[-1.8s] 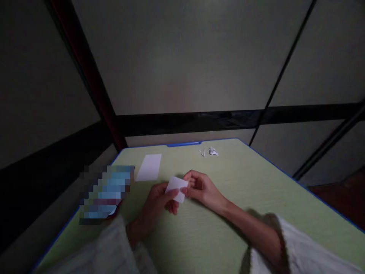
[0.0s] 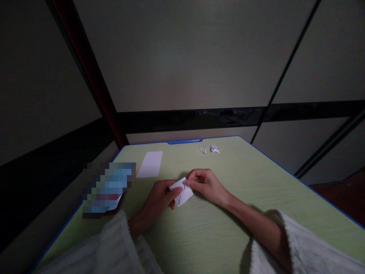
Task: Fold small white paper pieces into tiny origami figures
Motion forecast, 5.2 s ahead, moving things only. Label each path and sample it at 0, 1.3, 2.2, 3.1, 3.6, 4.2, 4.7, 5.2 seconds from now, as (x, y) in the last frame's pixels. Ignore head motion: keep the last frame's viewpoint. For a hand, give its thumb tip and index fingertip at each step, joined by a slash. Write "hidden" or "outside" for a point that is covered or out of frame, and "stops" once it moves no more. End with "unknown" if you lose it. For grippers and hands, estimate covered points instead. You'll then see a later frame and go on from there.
folded white origami paper: (181, 191) (184, 192) (181, 193) (180, 192) (183, 185) (178, 180) (177, 178) (177, 181)
left hand: (184, 189)/(182, 196) (183, 191)/(184, 198) (184, 192)/(183, 198) (183, 189)/(180, 195) (181, 185)/(177, 198) (182, 184)/(180, 191) (183, 183)/(183, 182) (179, 181)/(183, 181)
right hand: (185, 183)/(188, 186) (183, 186)/(187, 187) (181, 184)/(187, 184) (176, 206)/(187, 194) (188, 176)/(194, 172) (193, 169)/(195, 172) (184, 180)/(185, 179) (184, 184)/(181, 181)

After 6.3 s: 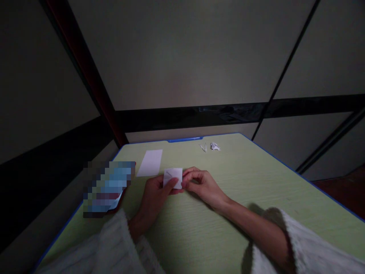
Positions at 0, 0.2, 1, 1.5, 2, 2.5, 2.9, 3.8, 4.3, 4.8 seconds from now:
folded white origami paper: (173, 178) (173, 178) (173, 180) (176, 185) (175, 183) (176, 184) (178, 188) (177, 182) (180, 187) (179, 193)
left hand: (179, 179)/(180, 180) (180, 180)/(180, 180) (181, 183)/(182, 184) (185, 186)/(185, 189) (182, 184)/(182, 192) (182, 184)/(181, 192) (183, 186)/(181, 194) (182, 182)/(180, 186) (185, 186)/(183, 191) (179, 180)/(177, 189)
right hand: (183, 185)/(182, 187) (184, 185)/(183, 187) (181, 187)/(184, 184) (185, 178)/(186, 182) (179, 190)/(184, 190) (181, 186)/(188, 195) (184, 191)/(189, 199) (183, 180)/(189, 187) (181, 184)/(189, 188) (178, 189)/(188, 193)

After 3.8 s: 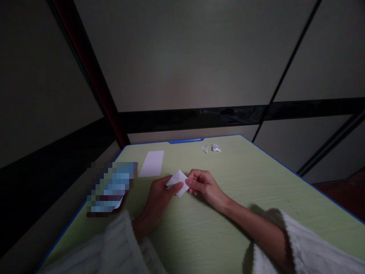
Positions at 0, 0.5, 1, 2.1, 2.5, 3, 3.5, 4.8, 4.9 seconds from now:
folded white origami paper: (179, 183) (182, 187) (181, 193) (181, 183) (181, 187) stops
left hand: (184, 183)/(182, 187) (187, 187)/(185, 191) (181, 181)/(179, 189) (184, 182)/(185, 183) (184, 185)/(187, 186) (185, 185)/(189, 185) (187, 186)/(187, 189) (188, 191)/(187, 190) (188, 192)/(186, 190)
right hand: (185, 180)/(191, 187) (183, 184)/(191, 189) (181, 189)/(190, 193) (186, 187)/(188, 175) (188, 185)/(186, 179) (191, 184)/(187, 182) (191, 188)/(190, 186) (188, 186)/(188, 186) (187, 185)/(188, 186)

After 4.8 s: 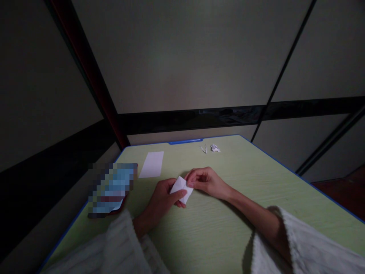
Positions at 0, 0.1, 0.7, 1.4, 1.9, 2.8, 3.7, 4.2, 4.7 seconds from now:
folded white origami paper: (182, 190) (182, 190) (183, 195) (185, 197) (185, 195) (183, 195) (183, 196) (184, 191) (181, 190)
left hand: (188, 191)/(187, 190) (188, 192)/(186, 190) (187, 190)/(189, 198) (186, 194)/(188, 202) (188, 193)/(188, 201) (187, 192)/(186, 198) (189, 194)/(190, 198) (189, 188)/(191, 192) (186, 188)/(186, 190)
right hand: (188, 186)/(188, 186) (187, 185)/(188, 186) (189, 189)/(190, 189) (187, 188)/(189, 190) (184, 186)/(187, 188) (185, 185)/(188, 185) (184, 189)/(192, 193) (186, 181)/(190, 186) (187, 175)/(189, 183)

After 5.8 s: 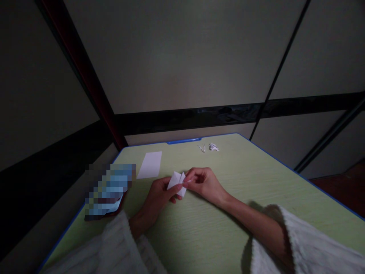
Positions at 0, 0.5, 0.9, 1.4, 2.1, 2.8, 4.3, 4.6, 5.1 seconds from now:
left hand: (184, 184)/(184, 186) (182, 185)/(183, 186) (182, 184)/(183, 184) (182, 184)/(184, 183) (185, 185)/(186, 193) (182, 183)/(184, 189) (182, 183)/(184, 192) (182, 183)/(182, 193) (183, 186)/(184, 198)
right hand: (183, 186)/(187, 184) (183, 189)/(185, 189) (183, 186)/(185, 186) (184, 188)/(188, 191) (184, 191)/(194, 191) (184, 181)/(192, 185) (185, 184)/(189, 185) (185, 185)/(188, 185) (181, 188)/(189, 188)

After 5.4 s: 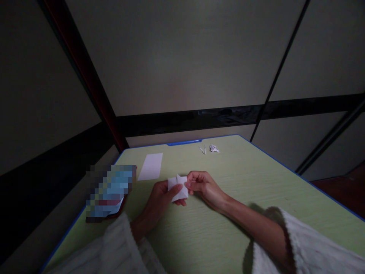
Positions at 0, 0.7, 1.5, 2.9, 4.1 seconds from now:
left hand: (183, 185)/(185, 193) (185, 188)/(186, 192) (187, 192)/(186, 199) (181, 184)/(180, 187) (184, 190)/(183, 195)
right hand: (184, 184)/(189, 188) (180, 188)/(191, 191) (179, 193)/(186, 199) (183, 185)/(187, 176) (188, 191)/(187, 191)

